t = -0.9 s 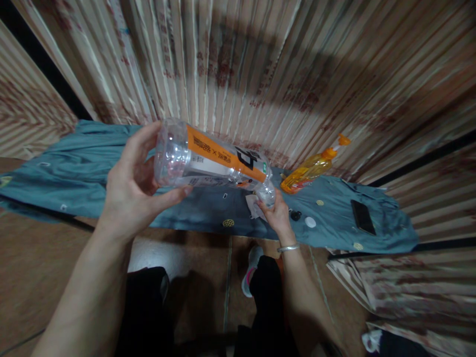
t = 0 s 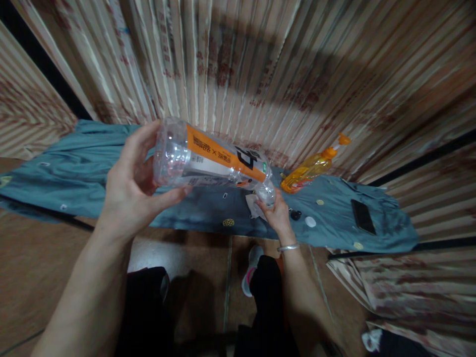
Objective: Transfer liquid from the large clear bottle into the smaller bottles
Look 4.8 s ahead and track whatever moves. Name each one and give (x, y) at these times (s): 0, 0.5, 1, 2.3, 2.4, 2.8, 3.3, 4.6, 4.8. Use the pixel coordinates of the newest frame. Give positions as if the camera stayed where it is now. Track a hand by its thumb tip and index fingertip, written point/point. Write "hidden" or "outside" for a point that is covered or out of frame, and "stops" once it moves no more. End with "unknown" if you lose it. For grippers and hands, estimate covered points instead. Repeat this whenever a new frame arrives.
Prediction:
left hand: (197, 197)/(164, 122) (196, 196)/(162, 123) (196, 197)/(163, 124) (181, 178)/(161, 143) (183, 178)/(163, 143) (187, 178)/(166, 140) (188, 174)/(168, 140) (196, 175)/(169, 126) (195, 174)/(167, 125)

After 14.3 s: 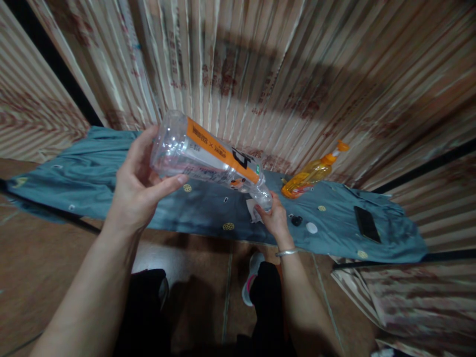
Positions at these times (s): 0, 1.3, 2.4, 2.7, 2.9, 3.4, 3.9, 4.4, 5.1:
left hand: (188, 185)/(159, 126) (191, 187)/(160, 125) (188, 187)/(157, 126) (188, 186)/(156, 123) (188, 186)/(157, 123) (186, 189)/(155, 123) (187, 188)/(158, 123) (190, 185)/(161, 119) (194, 185)/(163, 115)

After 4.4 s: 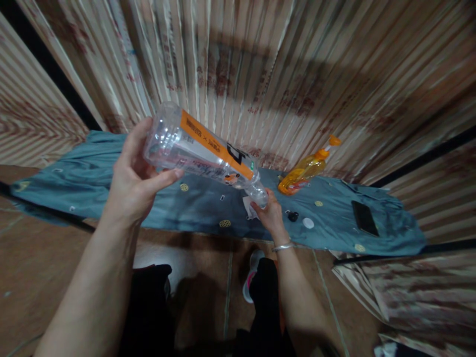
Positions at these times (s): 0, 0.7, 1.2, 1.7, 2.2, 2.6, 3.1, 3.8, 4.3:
large clear bottle with orange label: (202, 150) (205, 149) (206, 149) (208, 147) (211, 147) stops
left hand: (182, 182)/(152, 120) (186, 182)/(152, 116) (188, 181)/(155, 116) (191, 179)/(157, 117) (193, 178)/(161, 118) (195, 177)/(163, 116) (197, 179)/(164, 115) stops

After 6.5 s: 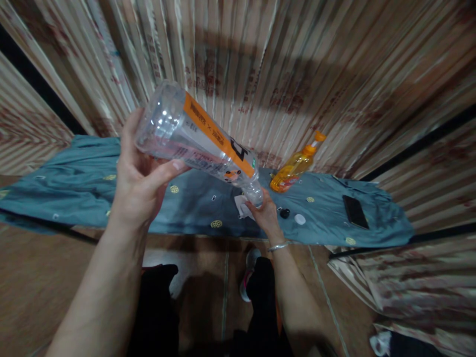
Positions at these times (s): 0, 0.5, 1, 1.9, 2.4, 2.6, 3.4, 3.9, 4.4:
large clear bottle with orange label: (198, 140) (199, 140) (201, 139) (203, 135) (205, 139) (205, 140) (204, 133) (209, 127) (209, 126)
left hand: (185, 176)/(143, 111) (203, 177)/(149, 112) unknown

